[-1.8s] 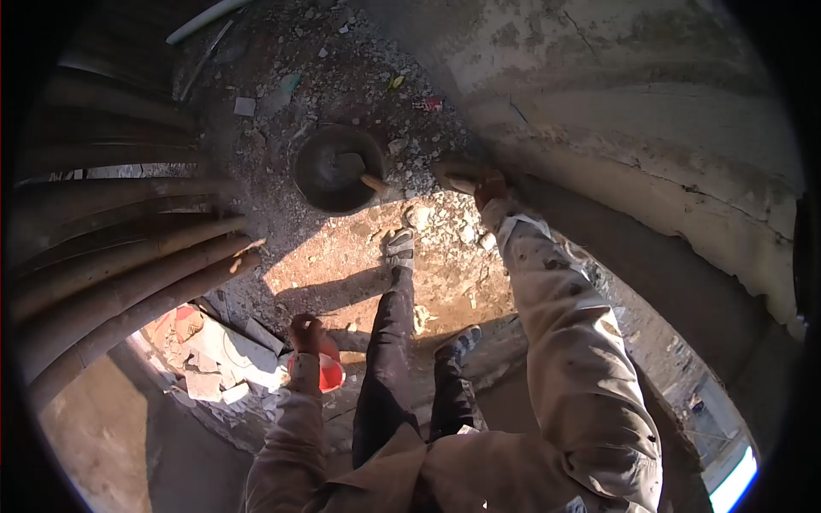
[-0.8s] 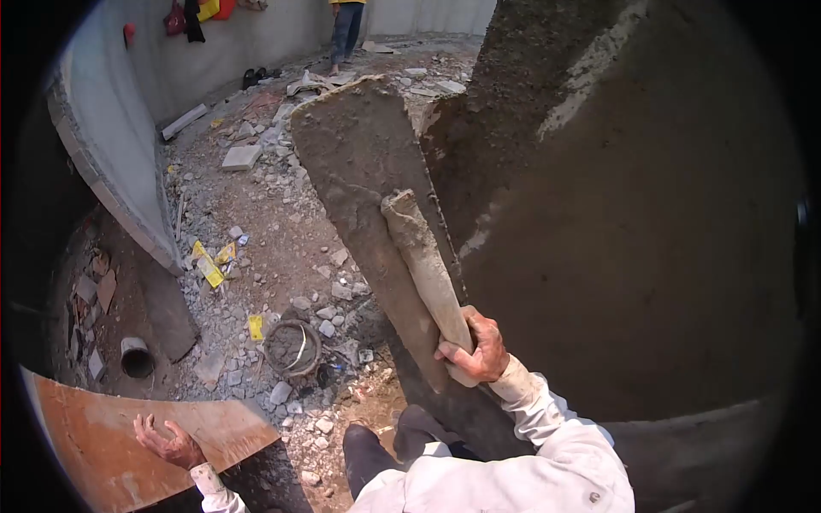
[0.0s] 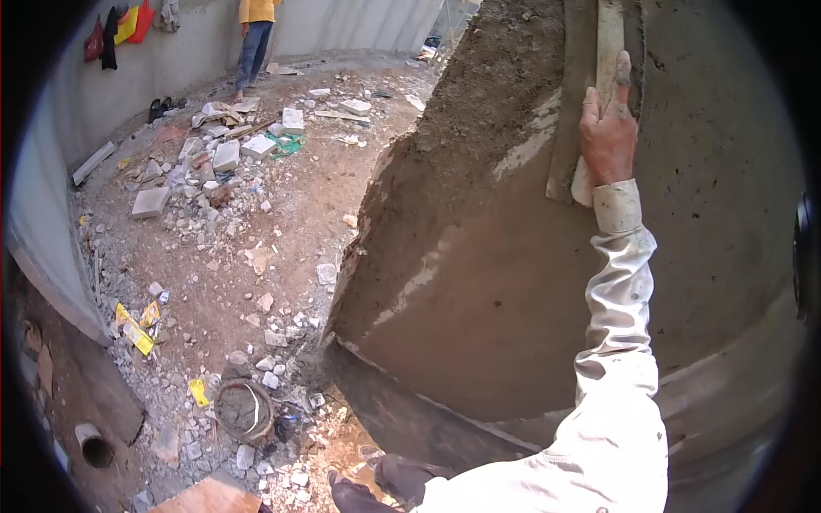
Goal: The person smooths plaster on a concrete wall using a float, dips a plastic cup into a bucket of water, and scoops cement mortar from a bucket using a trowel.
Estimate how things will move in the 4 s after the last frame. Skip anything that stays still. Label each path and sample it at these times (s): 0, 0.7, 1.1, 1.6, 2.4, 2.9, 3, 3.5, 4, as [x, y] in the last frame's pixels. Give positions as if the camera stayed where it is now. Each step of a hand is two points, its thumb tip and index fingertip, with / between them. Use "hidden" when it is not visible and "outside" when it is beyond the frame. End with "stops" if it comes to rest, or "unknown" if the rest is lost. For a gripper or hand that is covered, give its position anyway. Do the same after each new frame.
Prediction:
wooden plastering float: [600, 87] [536, 84] [600, 21] [588, 6] [523, 76] [606, 79] [592, 109] [460, 220] [452, 283]
right hand: [593, 92]/[630, 59] [523, 122]/[540, 78] outside outside [512, 110]/[517, 70] [605, 18]/[610, 29] [574, 55]/[586, 47] [457, 207]/[470, 184] [444, 291]/[459, 275]

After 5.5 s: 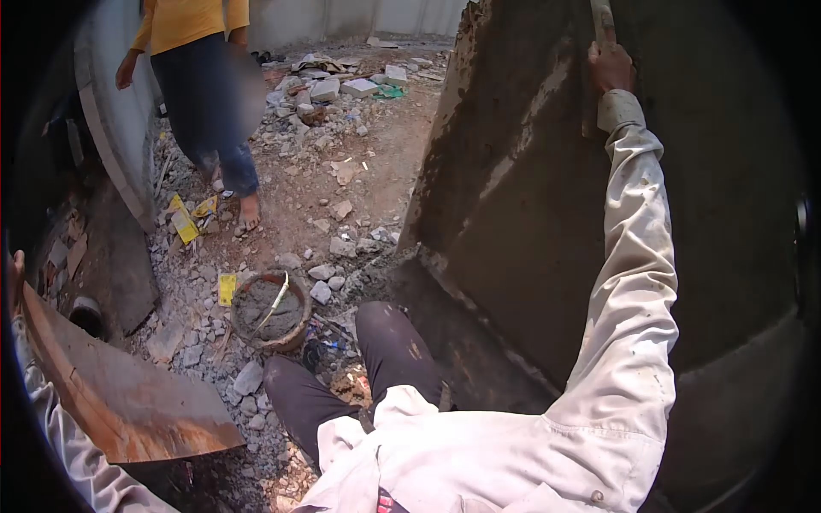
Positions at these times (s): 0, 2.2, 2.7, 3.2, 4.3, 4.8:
wooden plastering float: [603, 38] hidden hidden [510, 228] [546, 157] [481, 240]

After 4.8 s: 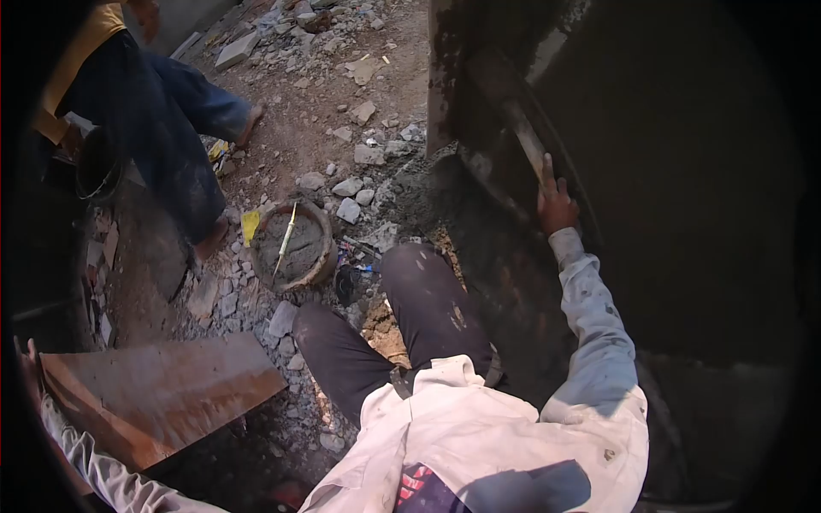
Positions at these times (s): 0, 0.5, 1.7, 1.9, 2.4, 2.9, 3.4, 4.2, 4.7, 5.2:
wooden plastering float: [531, 144] [515, 196] hidden hidden hidden [632, 512] outside [642, 502] [677, 466] [677, 466]
right hand: [543, 191]/[549, 159] [528, 216]/[519, 189] unknown

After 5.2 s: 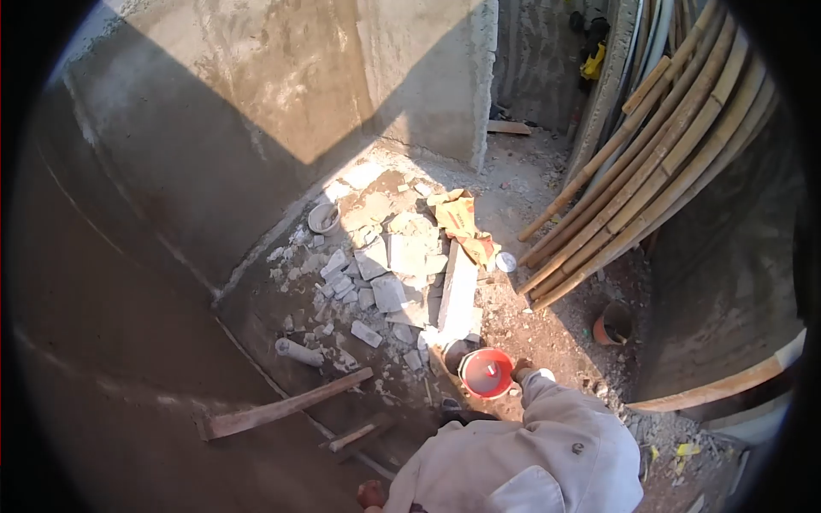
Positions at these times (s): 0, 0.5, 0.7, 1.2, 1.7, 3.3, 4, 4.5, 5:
clear plastic cup with red label: [489, 372] [489, 372] [489, 372] [489, 372] [489, 372] [477, 375] [563, 378] [640, 433] [671, 466]
left hand: [377, 482]/[374, 482] [377, 412]/[374, 414] [386, 383]/[384, 384] [387, 353]/[383, 350] [461, 372]/[459, 370] [488, 372]/[488, 372] [591, 385]/[593, 383] [668, 447]/[670, 445] [703, 463]/[703, 462]
right hand: [506, 371]/[516, 368] [512, 440]/[517, 438] [505, 458]/[509, 458] [462, 495]/[464, 497] [465, 504]/[466, 506] outside outside outside outside

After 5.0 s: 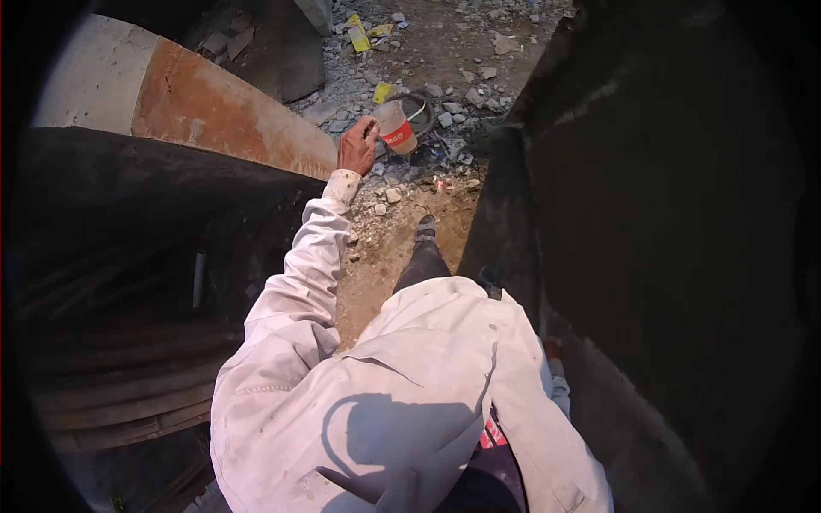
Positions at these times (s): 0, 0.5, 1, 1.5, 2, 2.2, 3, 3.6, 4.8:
clear plastic cup with red label: [395, 130] [392, 100] [396, 87] [380, 236] [420, 370] [423, 375] [423, 375] hidden hidden
pointed trowel with wooden handle: [290, 265] [290, 265] [290, 265] [290, 265] [290, 265] [290, 265] [290, 265] [286, 266] [432, 224]
left hand: [376, 129]/[375, 126] [364, 79]/[364, 81] [365, 77]/[365, 77] [375, 264]/[370, 266] [412, 402]/[406, 405] [415, 410]/[406, 412] [347, 397]/[344, 397] [332, 387]/[333, 388] [299, 328]/[298, 323]
right hand: [541, 340]/[544, 339] [524, 347]/[525, 347] [525, 331]/[526, 331] [575, 289]/[577, 287] [527, 240]/[523, 235] [470, 263]/[467, 256] [316, 267]/[316, 262] [290, 265]/[293, 263] [418, 250]/[425, 256]

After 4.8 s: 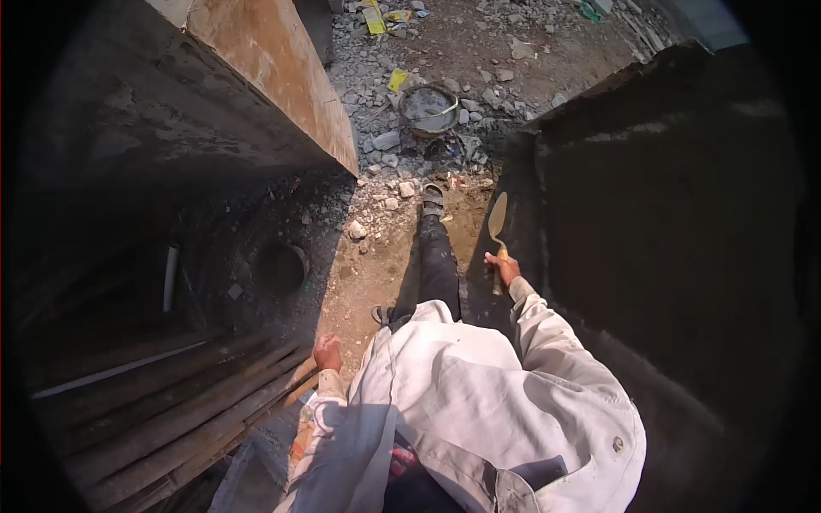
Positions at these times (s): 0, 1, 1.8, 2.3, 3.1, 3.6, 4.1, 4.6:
pointed trowel with wooden handle: [498, 228] [450, 127] [498, 167] [482, 203] [498, 207] [492, 208] [494, 205] [511, 196]
mortar-filled bucket with pale strap handle: [430, 110] [438, 126] [492, 179] [480, 200] stops
left hand: [337, 341]/[332, 335] [351, 310]/[346, 312] [341, 302]/[338, 301] [390, 271]/[384, 272] [383, 292]/[382, 294] [386, 284]/[383, 286] [380, 289]/[379, 291] [381, 291]/[380, 288]
right hand: [486, 254]/[488, 259] [459, 111]/[458, 123] [485, 180]/[489, 188] [482, 210]/[486, 208] [493, 211]/[497, 207] [485, 216]/[489, 219] [488, 211]/[493, 213] [511, 209]/[514, 209]

